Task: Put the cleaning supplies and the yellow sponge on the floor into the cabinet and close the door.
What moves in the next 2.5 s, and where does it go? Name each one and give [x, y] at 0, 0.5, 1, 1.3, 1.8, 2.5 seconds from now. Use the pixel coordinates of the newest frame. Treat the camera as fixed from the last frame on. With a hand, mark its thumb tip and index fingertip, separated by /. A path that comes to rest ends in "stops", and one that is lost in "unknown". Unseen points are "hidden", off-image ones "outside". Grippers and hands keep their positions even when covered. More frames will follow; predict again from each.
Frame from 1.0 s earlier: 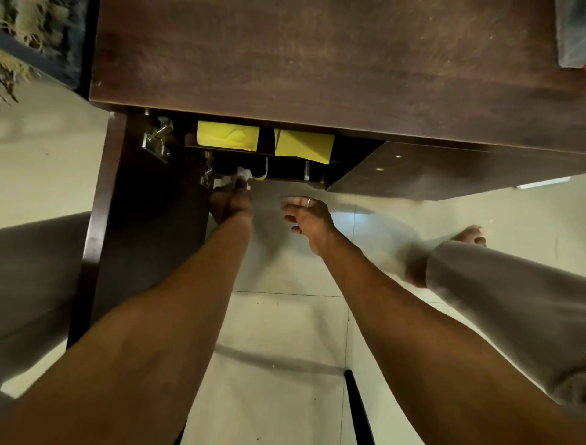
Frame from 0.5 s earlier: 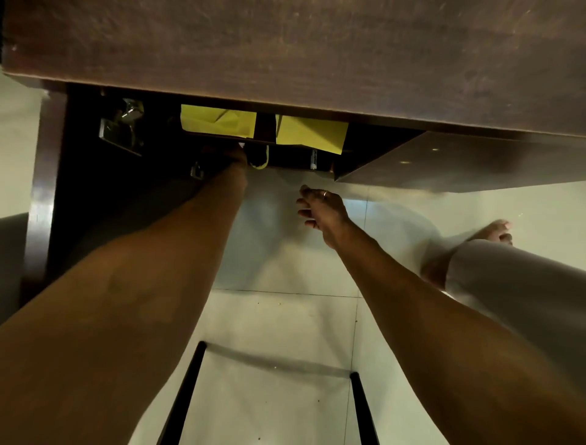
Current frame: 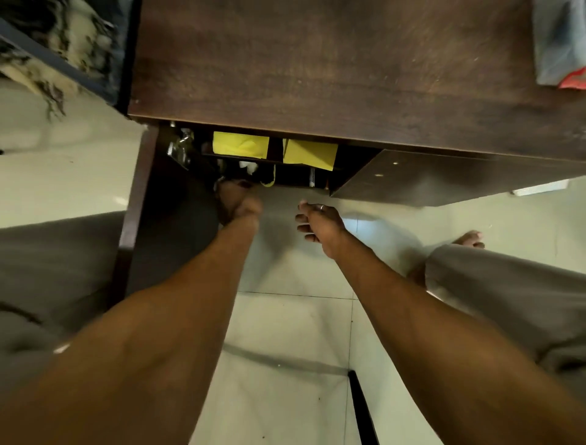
dark brown cabinet door: [167, 220] [167, 220] [186, 255] [213, 252] [264, 233] [285, 172]
left hand: [247, 186]/[240, 185] [191, 186]/[189, 169] [131, 229]/[144, 209] [181, 226]/[184, 207] [256, 221]/[227, 197] [268, 189]/[247, 158]
right hand: [301, 202]/[298, 211] [275, 213]/[272, 221] [239, 281]/[233, 284] [222, 300]/[230, 282] [283, 256]/[289, 249] [348, 169]/[342, 166]

